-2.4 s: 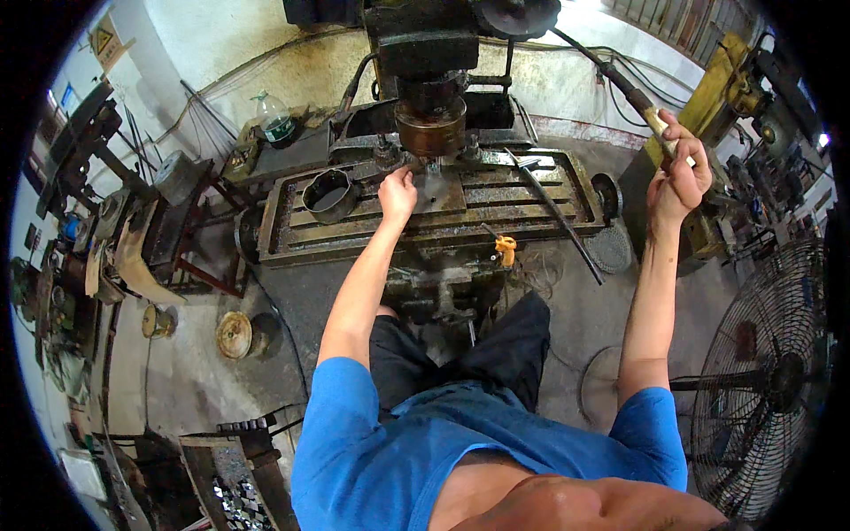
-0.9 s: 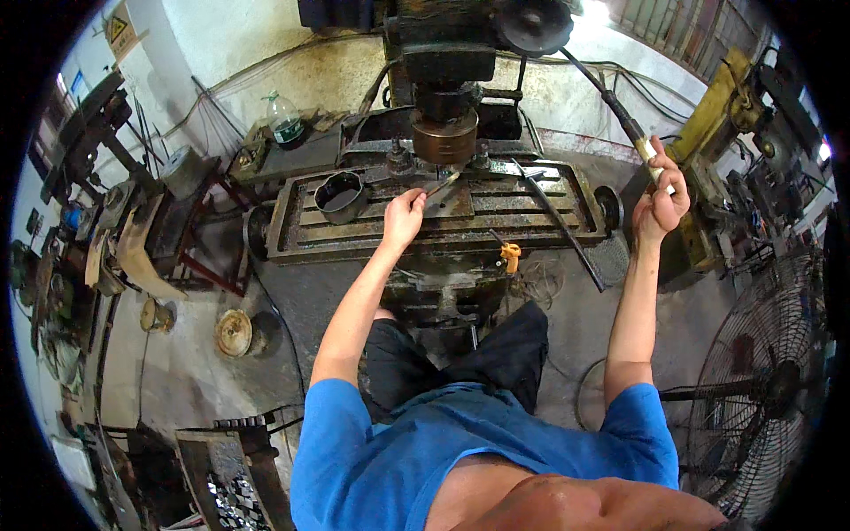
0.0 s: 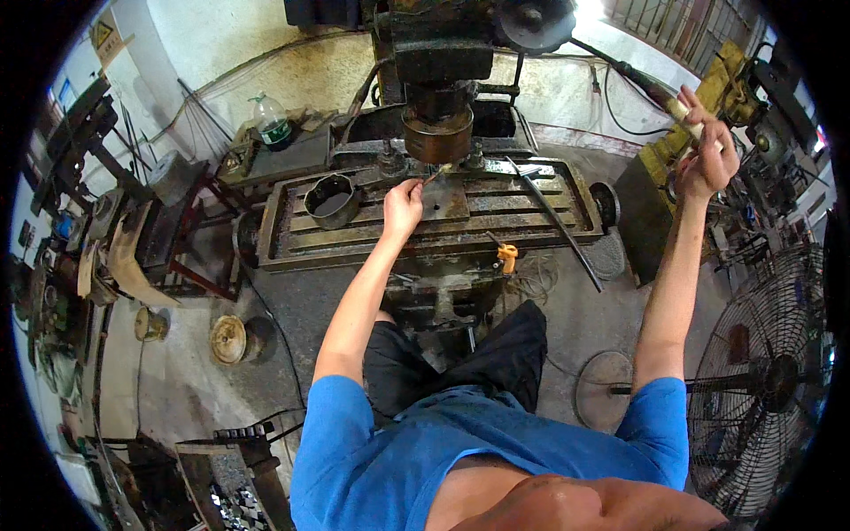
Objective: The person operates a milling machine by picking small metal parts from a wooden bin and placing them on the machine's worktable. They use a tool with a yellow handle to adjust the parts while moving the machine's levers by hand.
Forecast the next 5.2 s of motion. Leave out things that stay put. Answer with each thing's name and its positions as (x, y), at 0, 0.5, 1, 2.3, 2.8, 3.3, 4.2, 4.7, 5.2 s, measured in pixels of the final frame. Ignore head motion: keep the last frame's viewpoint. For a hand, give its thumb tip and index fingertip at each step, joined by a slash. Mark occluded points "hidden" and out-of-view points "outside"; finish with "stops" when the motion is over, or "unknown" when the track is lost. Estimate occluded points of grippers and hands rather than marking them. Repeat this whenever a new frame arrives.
machine feed lever with pale grip: (653, 88) (668, 38) (670, 25) stops
small wooden-handled brush: (433, 175) (415, 180) (331, 187) stops
yellow-handled tool: (506, 255) (506, 255) (505, 253) (499, 203) (475, 212) (447, 229) (311, 362) (363, 360) (447, 317)
small square metal part: hidden hidden hidden hidden (220, 500) (218, 491) (213, 354) (277, 320) (351, 276)
left hand: (419, 187)/(421, 185) (391, 189)/(390, 184) (337, 208)/(329, 204) (185, 458)/(176, 450) (223, 504)/(215, 501) (226, 497)/(221, 501) (205, 369)/(209, 348) (261, 321)/(274, 309) (343, 267)/(348, 264)
right hand: (710, 129)/(698, 125) (735, 79)/(736, 61) (510, 274)/(508, 262) (516, 223)/(523, 216) (501, 230)/(513, 224) (476, 246)/(487, 238) (360, 372)/(351, 352) (412, 368)/(411, 352) (483, 335)/(484, 319)

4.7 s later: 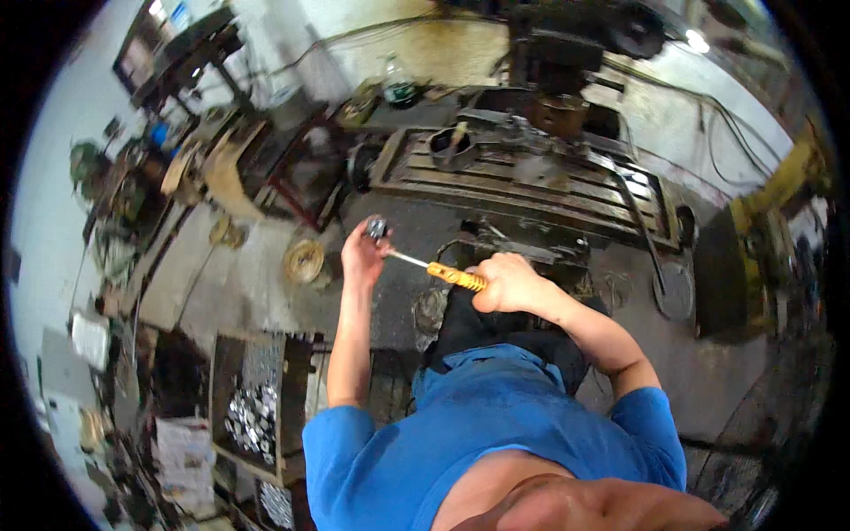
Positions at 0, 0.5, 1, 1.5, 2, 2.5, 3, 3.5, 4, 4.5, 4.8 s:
machine feed lever with pale grip: (722, 40) (722, 40) (722, 40) (722, 40) (722, 40) (722, 40) (692, 87) (695, 95) (698, 107) (683, 108) (705, 142)
yellow-handled tool: (449, 273) (533, 259) (577, 186) (590, 233) stops
small square metal part: (377, 228) (456, 210) (518, 168) (539, 164) (541, 160) (535, 154) (535, 154) (536, 154) (506, 163) (320, 245) (234, 333)
left hand: (362, 224)/(377, 219) (452, 199)/(455, 200) (529, 178)/(511, 159) (550, 173)/(537, 163) (543, 168)/(539, 161) (535, 161)/(526, 151) (542, 161)/(528, 158) (543, 161)/(529, 157) (509, 165)/(507, 158) (328, 237)/(327, 236) (236, 326)/(237, 329)
right hand: (488, 296)/(490, 286) (557, 289)/(561, 280) (584, 214)/(586, 219) (590, 251)/(587, 241) (604, 272)/(602, 262) (720, 158)/(716, 129) (769, 184)/(759, 155) (748, 189)/(749, 170) (742, 197)/(741, 177) (730, 198)/(726, 182) (737, 203)/(733, 187)

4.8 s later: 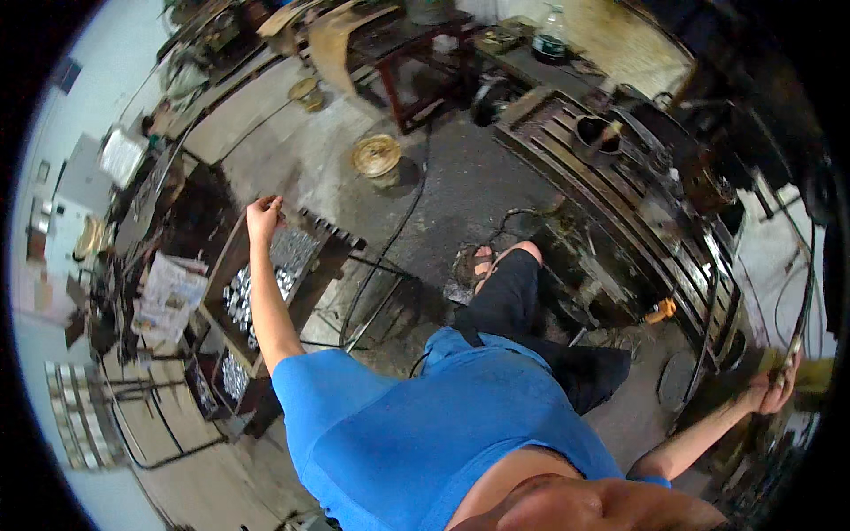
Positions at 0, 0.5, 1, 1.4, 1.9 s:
small square metal part: (275, 204) (246, 260) hidden hidden hidden
left hand: (280, 198)/(280, 200) (249, 263)/(246, 262) (259, 245)/(251, 250) (256, 242)/(252, 249) (243, 219)/(247, 217)
right hand: (782, 380)/(790, 365) (802, 376)/(807, 363) unknown

